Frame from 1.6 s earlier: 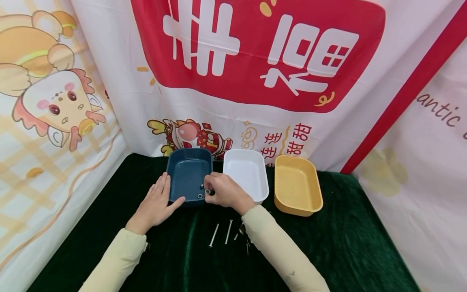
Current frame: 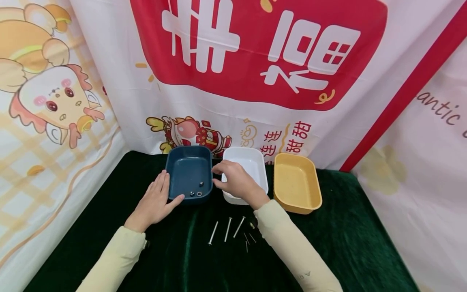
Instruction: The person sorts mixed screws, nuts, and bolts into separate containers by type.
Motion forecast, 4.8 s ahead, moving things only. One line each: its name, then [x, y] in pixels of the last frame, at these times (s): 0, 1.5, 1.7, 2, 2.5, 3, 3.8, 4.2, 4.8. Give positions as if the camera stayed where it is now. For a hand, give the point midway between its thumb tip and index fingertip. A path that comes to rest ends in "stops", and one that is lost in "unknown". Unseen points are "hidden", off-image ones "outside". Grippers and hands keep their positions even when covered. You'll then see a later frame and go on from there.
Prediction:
right hand: [208, 177] [256, 226] [255, 230] [253, 233] [251, 234] [250, 238] stops

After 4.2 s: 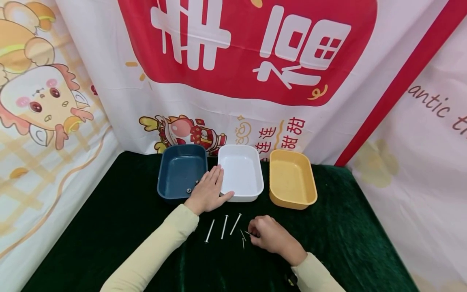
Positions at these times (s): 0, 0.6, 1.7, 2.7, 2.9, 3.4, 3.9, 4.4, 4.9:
small thin screw: [248, 233] [249, 233] [252, 225] [253, 198] [252, 191] [247, 183] [238, 173] stops
right hand: [246, 235] [247, 235] [250, 226] [253, 199] [252, 192] [246, 184] [243, 176] [248, 181] [250, 199]

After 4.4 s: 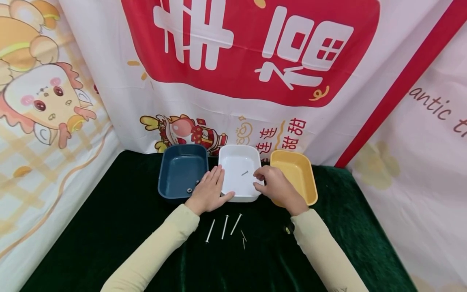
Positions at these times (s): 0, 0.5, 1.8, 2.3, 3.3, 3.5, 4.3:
small thin screw: [244, 235] [244, 235] [244, 235] [244, 235] [241, 233] [242, 233] [250, 224]
right hand: [249, 181] [251, 199] [241, 237] [241, 238] [242, 235] [244, 236] [252, 226]

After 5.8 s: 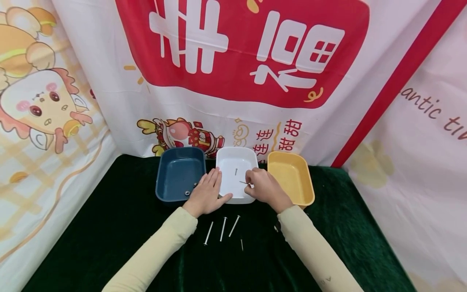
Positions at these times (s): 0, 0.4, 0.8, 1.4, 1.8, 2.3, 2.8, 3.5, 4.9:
small thin screw: [242, 245] [242, 245] [242, 245] [242, 245] [242, 245] [242, 245] [242, 245] [241, 245] [246, 225]
right hand: [244, 185] [241, 180] [240, 178] [243, 193] [240, 210] [238, 232] [237, 241] [238, 244] [245, 226]

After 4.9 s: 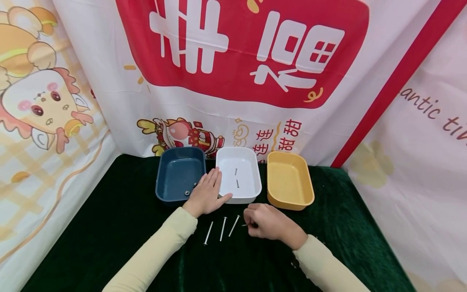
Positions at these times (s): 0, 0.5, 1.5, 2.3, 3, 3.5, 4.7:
small thin screw: [246, 225] [249, 208] [247, 183] [240, 184] stops
right hand: [245, 226] [247, 210] [245, 185] [252, 173] [289, 175] [298, 184] [296, 187]

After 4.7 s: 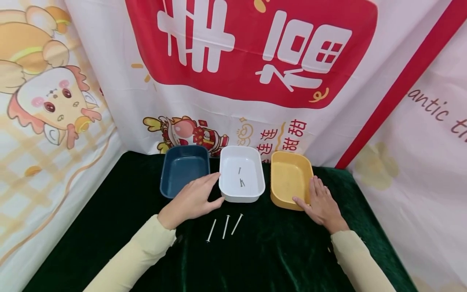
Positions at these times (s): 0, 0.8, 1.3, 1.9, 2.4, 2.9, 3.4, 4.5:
long silver bolt: [212, 230] [212, 230] [212, 230] [213, 230] [213, 229] [214, 228] [215, 227] [233, 211]
left hand: [220, 185] [203, 221] [203, 234] [207, 240] [204, 239] [203, 239] [204, 236] [224, 217]

